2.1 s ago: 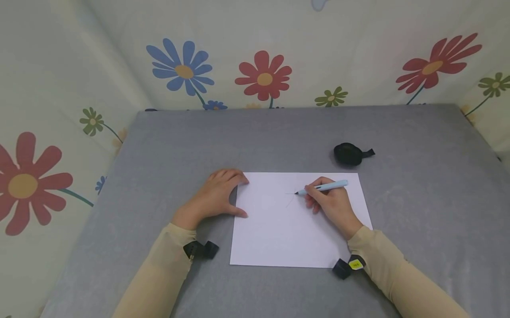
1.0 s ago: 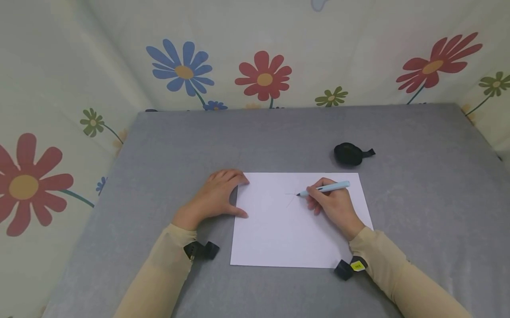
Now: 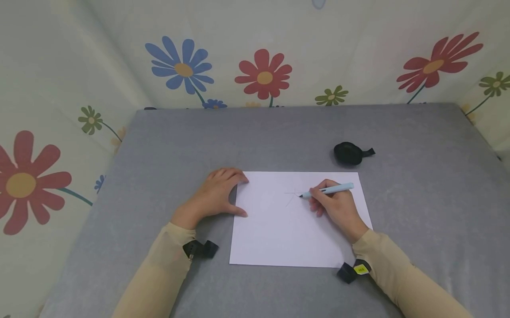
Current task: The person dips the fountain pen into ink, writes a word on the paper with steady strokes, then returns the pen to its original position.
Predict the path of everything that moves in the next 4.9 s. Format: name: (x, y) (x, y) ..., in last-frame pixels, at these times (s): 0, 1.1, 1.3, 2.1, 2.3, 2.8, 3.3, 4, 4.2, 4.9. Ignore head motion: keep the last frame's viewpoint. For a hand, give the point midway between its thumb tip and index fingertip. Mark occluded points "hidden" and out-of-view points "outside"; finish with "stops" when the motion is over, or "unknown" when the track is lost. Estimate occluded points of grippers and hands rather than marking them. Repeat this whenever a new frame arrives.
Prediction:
light blue fountain pen: (328, 191) (335, 195) (336, 195) (341, 198) (342, 198) (344, 197) (344, 197) (346, 194) (347, 192) (351, 186)
right hand: (304, 192) (311, 195) (313, 196) (317, 199) (318, 199) (319, 196) (319, 196) (321, 193) (322, 191) (325, 184)

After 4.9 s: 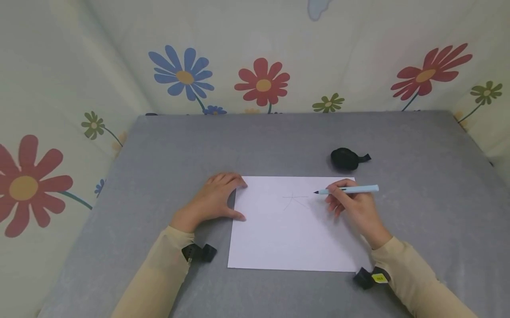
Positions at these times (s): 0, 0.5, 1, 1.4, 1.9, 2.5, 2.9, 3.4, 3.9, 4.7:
light blue fountain pen: (347, 190) (357, 177) (362, 170) (361, 168) (363, 168) (367, 161) (368, 157) (372, 158) (374, 163) (369, 167)
right hand: (322, 188) (328, 175) (335, 166) (348, 159) (351, 161) (358, 157) (361, 155) (366, 158) (367, 164) (363, 169)

